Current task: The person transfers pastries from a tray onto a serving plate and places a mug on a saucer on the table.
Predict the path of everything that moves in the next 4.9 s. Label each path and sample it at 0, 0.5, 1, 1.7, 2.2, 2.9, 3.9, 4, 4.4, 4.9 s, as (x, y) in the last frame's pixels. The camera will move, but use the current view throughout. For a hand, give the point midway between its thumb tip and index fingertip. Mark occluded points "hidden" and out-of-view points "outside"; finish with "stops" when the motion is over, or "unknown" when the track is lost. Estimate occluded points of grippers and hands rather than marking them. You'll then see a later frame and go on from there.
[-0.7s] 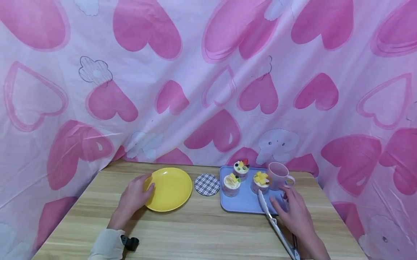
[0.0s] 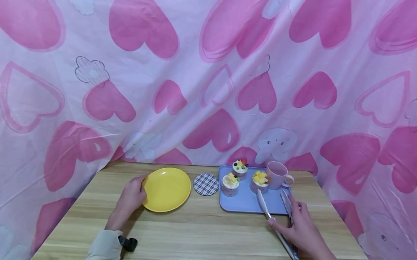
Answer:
metal tongs with white tips: (281, 222) (282, 223) (280, 220) (279, 215) (279, 210) (275, 209) (278, 205) (278, 204) (280, 202) (274, 198)
cupcake with yellow mango cubes: (259, 182) (259, 182) (259, 182) (259, 182) (259, 182) (255, 182) (257, 175) (258, 175) (259, 171) (252, 166)
right hand: (282, 209) (285, 219) (284, 220) (281, 216) (280, 211) (279, 216) (281, 212) (282, 211) (283, 209) (277, 205)

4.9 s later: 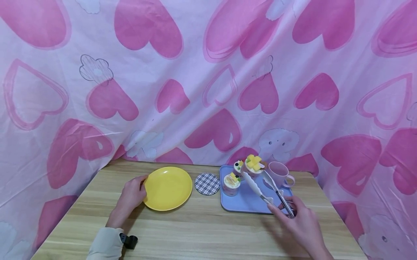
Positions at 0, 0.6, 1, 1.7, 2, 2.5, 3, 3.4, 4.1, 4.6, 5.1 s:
metal tongs with white tips: (275, 198) (260, 196) (248, 198) (231, 200) (227, 200) (225, 199) (219, 199) (214, 199) (204, 195) (200, 194) (196, 191)
cupcake with yellow mango cubes: (253, 166) (237, 166) (224, 170) (207, 177) (204, 178) (202, 177) (196, 178) (190, 179) (182, 177) (178, 175) (174, 174)
right hand: (279, 205) (262, 204) (250, 204) (234, 207) (230, 207) (227, 206) (221, 205) (216, 204) (207, 202) (203, 198) (198, 197)

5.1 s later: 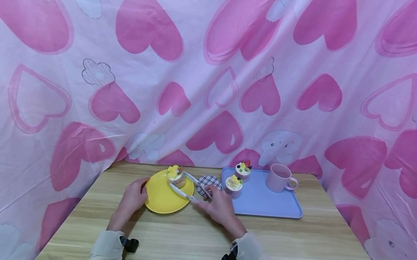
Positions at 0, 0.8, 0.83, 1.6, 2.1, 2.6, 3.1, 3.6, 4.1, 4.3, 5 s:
metal tongs with white tips: (197, 194) (192, 192) (192, 192) (200, 197) (207, 200) (214, 205) (224, 204) (232, 200) (243, 197) (245, 197) (248, 197)
right hand: (199, 199) (193, 198) (193, 198) (200, 202) (208, 206) (215, 210) (225, 208) (234, 202) (246, 199) (247, 199) (250, 199)

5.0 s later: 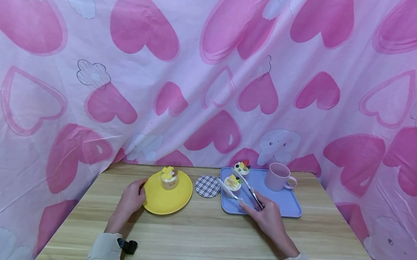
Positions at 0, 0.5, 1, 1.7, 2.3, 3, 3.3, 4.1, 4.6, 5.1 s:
metal tongs with white tips: (247, 196) (246, 199) (247, 200) (246, 199) (238, 200) (230, 201) (226, 202) (212, 201) (205, 201) (200, 201)
cream cupcake with yellow and green fruit: (233, 185) (233, 185) (233, 186) (232, 185) (224, 186) (215, 188) (211, 189) (196, 190) (190, 189) (185, 188)
right hand: (249, 198) (248, 202) (249, 204) (248, 203) (241, 204) (232, 205) (228, 206) (213, 206) (207, 205) (201, 204)

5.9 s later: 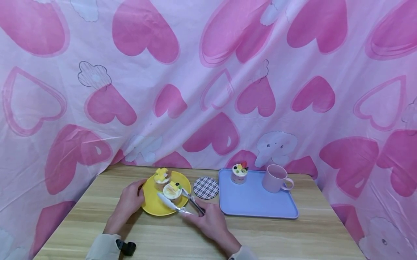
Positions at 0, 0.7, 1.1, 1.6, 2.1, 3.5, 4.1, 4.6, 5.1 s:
metal tongs with white tips: (188, 205) (191, 209) (200, 211) (218, 202) (225, 198) (248, 187) stops
right hand: (188, 208) (191, 212) (201, 214) (218, 206) (226, 200) (250, 190) (252, 192) stops

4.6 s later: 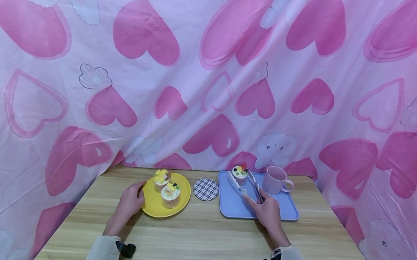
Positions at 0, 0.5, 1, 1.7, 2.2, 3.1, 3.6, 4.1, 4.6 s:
metal tongs with white tips: (251, 190) (251, 191) (251, 190) (249, 191) (244, 191) (230, 193) (224, 194) (219, 195) (211, 196)
cupcake with strawberry and blueberries: (239, 175) (240, 175) (240, 174) (237, 175) (231, 176) (216, 178) (210, 179) (206, 179) (198, 181)
right hand: (252, 195) (254, 194) (254, 194) (251, 194) (246, 195) (231, 197) (226, 197) (221, 198) (213, 199)

